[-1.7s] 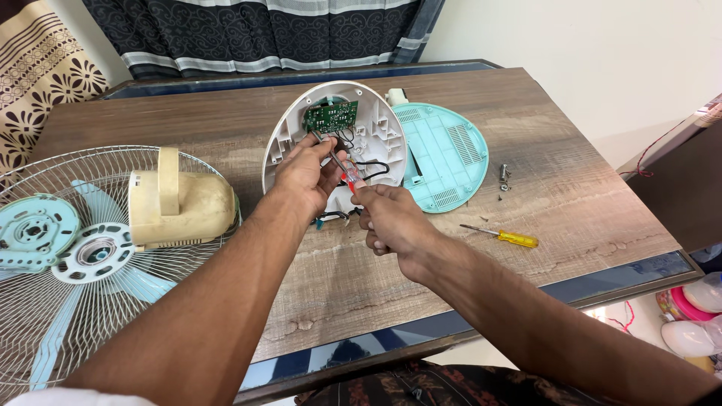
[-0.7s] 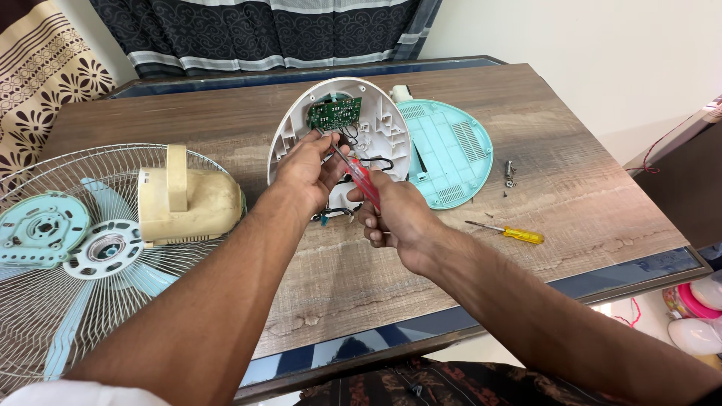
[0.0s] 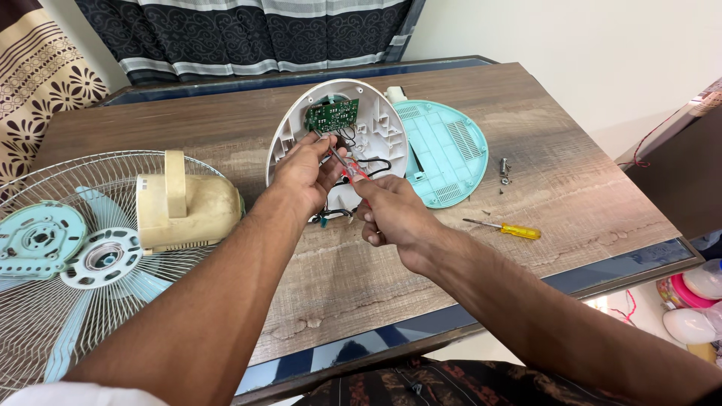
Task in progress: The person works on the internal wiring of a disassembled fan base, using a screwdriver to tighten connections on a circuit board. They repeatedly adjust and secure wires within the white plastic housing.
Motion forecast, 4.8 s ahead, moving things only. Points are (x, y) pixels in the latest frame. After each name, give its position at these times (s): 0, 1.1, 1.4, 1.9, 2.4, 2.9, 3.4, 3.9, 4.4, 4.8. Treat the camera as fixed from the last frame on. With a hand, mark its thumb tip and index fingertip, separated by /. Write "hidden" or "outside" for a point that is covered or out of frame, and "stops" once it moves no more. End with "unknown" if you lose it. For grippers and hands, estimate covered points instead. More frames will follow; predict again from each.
red-handled screwdriver: (351, 169) (362, 176) (390, 183) (376, 211) (374, 234) (374, 237) (374, 239) stops
left hand: (328, 139)/(326, 128) (334, 146)/(329, 135) (365, 185)/(373, 190) (371, 215)/(375, 223) (366, 237)/(371, 244) (368, 239)/(374, 247) (367, 242)/(371, 249) (367, 247)/(370, 253) stops
right hand: (357, 178)/(361, 199) (372, 197)/(379, 202) (406, 198)/(413, 180) (401, 218)/(396, 199) (403, 239)/(400, 223) (404, 240)/(396, 228) (413, 246)/(399, 229) (412, 253)/(402, 223) (414, 258)/(405, 227) (414, 260)/(405, 228)

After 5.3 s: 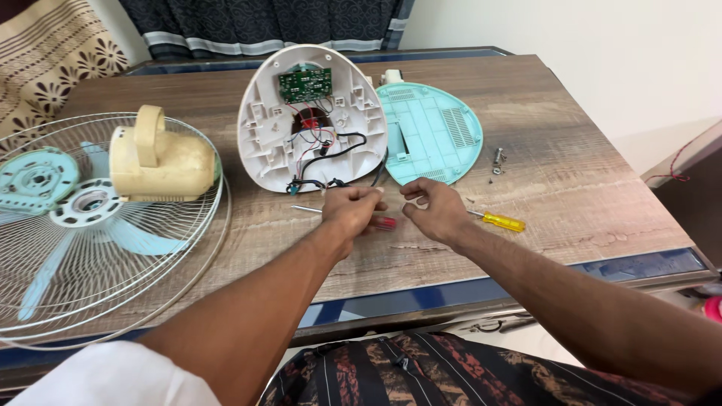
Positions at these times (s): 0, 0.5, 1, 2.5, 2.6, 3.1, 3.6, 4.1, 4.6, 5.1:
small dark screw: (490, 182) (488, 178) (487, 174) (407, 134) (397, 133) (360, 133) (340, 130) (337, 103) (327, 88) hidden
left hand: (381, 191)/(381, 197) (447, 182)/(445, 184) (478, 172)/(479, 162) (402, 132)/(406, 142) (393, 131)/(398, 141) (356, 131)/(361, 142) (335, 128)/(336, 135) (299, 95)/(260, 42) (314, 92)/(292, 62) (308, 90)/(289, 63)
right hand: (404, 208)/(404, 193) (472, 187)/(473, 184) (494, 178)/(495, 175) (413, 139)/(412, 137) (402, 137)/(402, 134) (363, 140)/(365, 135) (342, 137)/(344, 132) (334, 109)/(340, 110) (326, 91)/(331, 92) (321, 101)/(324, 99)

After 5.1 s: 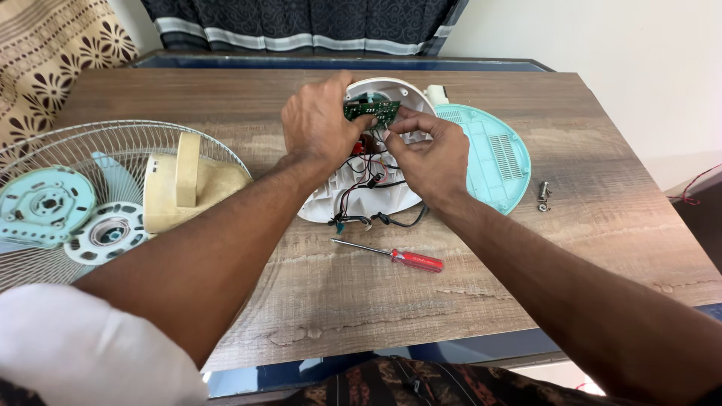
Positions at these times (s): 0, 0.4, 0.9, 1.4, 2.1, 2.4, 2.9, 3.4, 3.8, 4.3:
left hand: (372, 123)/(352, 90) (372, 119)/(351, 88) (372, 119)/(352, 88) (369, 124)/(358, 93) (351, 123)/(338, 96) (352, 125)/(338, 95) (366, 121)/(342, 95) (366, 121)/(341, 97) (370, 119)/(340, 93) (373, 118)/(346, 90)
right hand: (389, 139)/(391, 135) (383, 132)/(387, 129) (377, 143)/(379, 146) (366, 151)/(371, 155) (390, 138)/(391, 135) (384, 134)/(384, 132) (384, 131)/(383, 129) (384, 127)/(383, 125) (385, 124)/(384, 123) (390, 118)/(376, 128)

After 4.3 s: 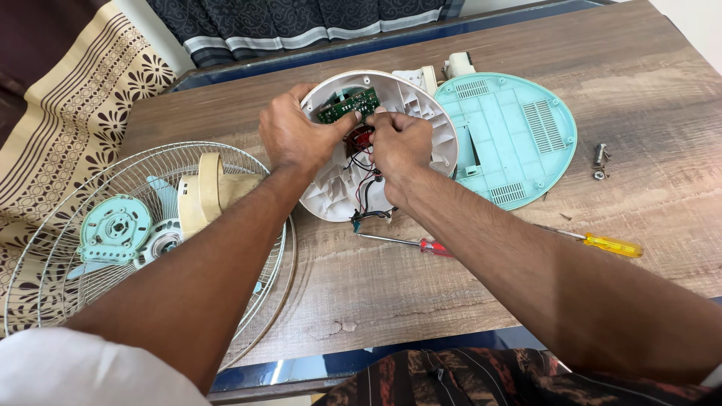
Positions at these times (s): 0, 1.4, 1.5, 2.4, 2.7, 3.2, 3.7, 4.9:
left hand: (355, 117)/(326, 93) (361, 120)/(334, 90) (360, 120)/(333, 89) (359, 122)/(334, 92) (358, 124)/(331, 93) (355, 126)/(328, 101) (378, 157)/(346, 135) (401, 250)/(410, 245)
right hand: (376, 112)/(365, 125) (383, 117)/(381, 125) (384, 118)/(378, 126) (382, 122)/(384, 130) (379, 120)/(386, 128) (388, 144)/(392, 143) (411, 167)/(411, 170) (443, 275)/(435, 253)

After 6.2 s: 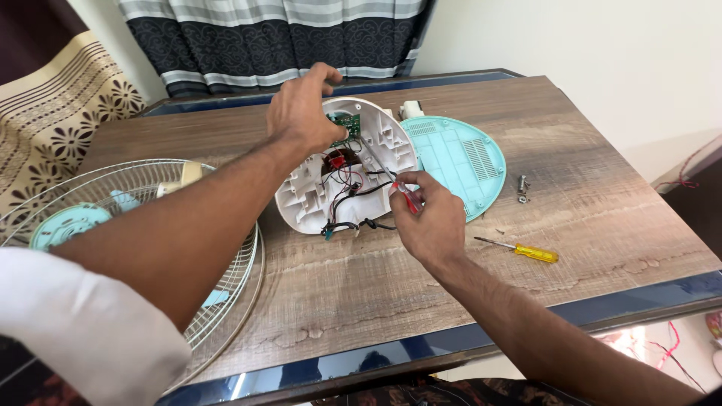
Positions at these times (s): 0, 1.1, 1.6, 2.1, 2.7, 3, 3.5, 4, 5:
left hand: (342, 136)/(333, 79) (349, 142)/(333, 116) (347, 141)/(333, 115) (347, 142)/(331, 113) (348, 142)/(333, 108) (346, 141)/(333, 112) (345, 139)/(333, 111) (359, 145)/(343, 127) (373, 169)/(383, 166)
right hand: (395, 194)/(400, 177) (393, 199)/(411, 187) (398, 177)/(394, 184) (393, 193)/(410, 183) (397, 183)/(389, 198) (382, 197)/(406, 197) (394, 204)/(405, 193) (386, 200)/(402, 191) (397, 214)/(414, 215)

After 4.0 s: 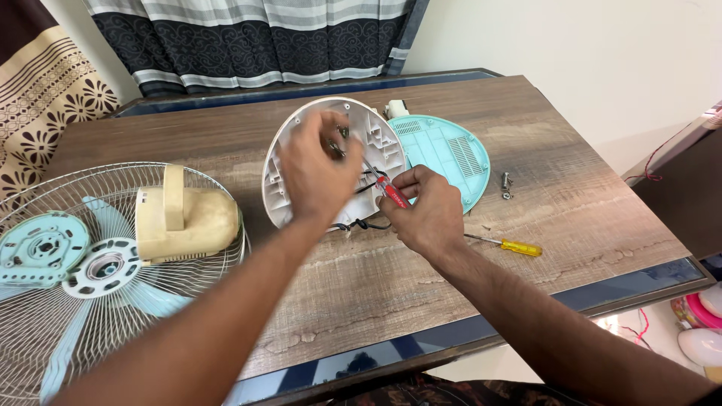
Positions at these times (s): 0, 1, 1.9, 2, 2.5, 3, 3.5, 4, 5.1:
left hand: (353, 145)/(338, 126) (367, 168)/(377, 166) (367, 166)/(377, 164) (368, 165)/(377, 164) (366, 165)/(369, 162) (369, 166)/(373, 164) (368, 162)/(384, 165) (363, 164)/(377, 158) (365, 165)/(380, 158)
right hand: (382, 199)/(396, 190) (393, 212)/(409, 213) (393, 216)/(408, 194) (393, 213)/(410, 193) (393, 193)/(393, 206) (384, 222)/(416, 196) (389, 195)/(394, 211) (387, 197)/(395, 207) (402, 185)/(383, 215)

